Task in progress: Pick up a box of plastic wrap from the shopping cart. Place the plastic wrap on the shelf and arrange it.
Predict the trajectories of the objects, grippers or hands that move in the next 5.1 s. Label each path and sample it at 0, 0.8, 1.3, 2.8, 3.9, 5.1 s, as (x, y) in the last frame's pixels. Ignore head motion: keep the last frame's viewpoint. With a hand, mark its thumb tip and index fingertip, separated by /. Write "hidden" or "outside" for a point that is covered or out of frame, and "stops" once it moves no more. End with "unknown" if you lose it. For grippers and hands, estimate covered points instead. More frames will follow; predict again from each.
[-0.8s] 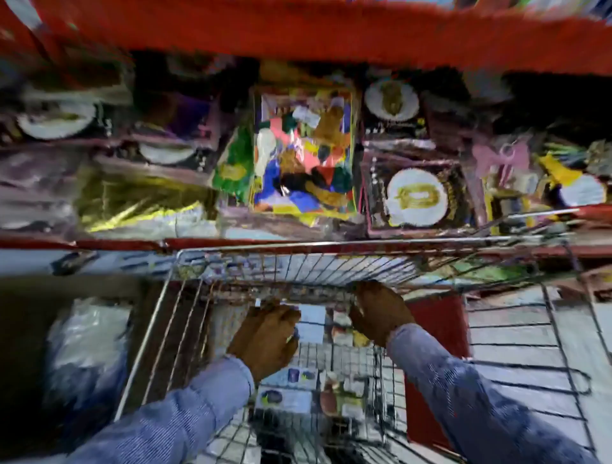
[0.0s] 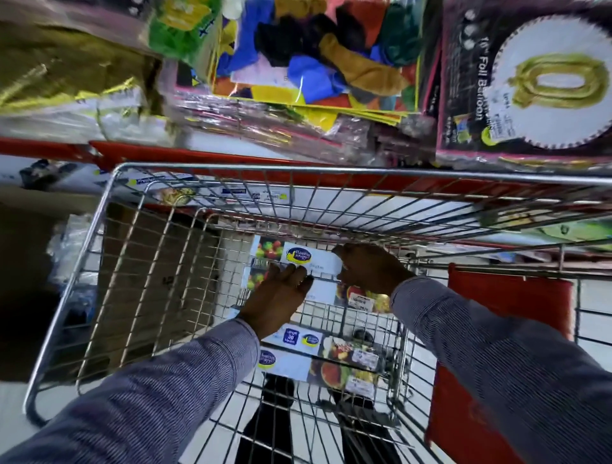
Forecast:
light blue plastic wrap box: (316, 292) (324, 325) hidden hidden hidden hidden
left hand: (277, 304)/(298, 280) (272, 386)/(311, 271) unknown
right hand: (341, 275)/(339, 250) (376, 246)/(377, 138) unknown

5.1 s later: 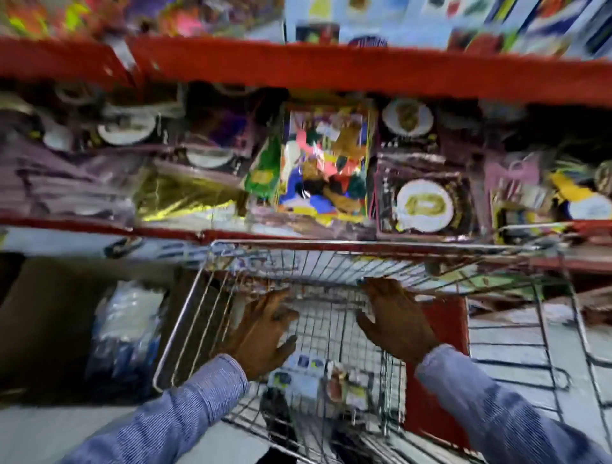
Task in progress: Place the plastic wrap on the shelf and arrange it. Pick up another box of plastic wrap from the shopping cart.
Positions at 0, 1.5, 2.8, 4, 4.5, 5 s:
light blue plastic wrap box: (324, 368) (325, 337) outside outside outside outside
light blue plastic wrap box: (320, 389) (310, 378) outside outside outside outside
left hand: (297, 337)/(294, 317) (307, 379)/(312, 367) (437, 3)/outside outside outside outside
right hand: (357, 313)/(361, 285) (337, 349)/(332, 323) outside outside outside outside

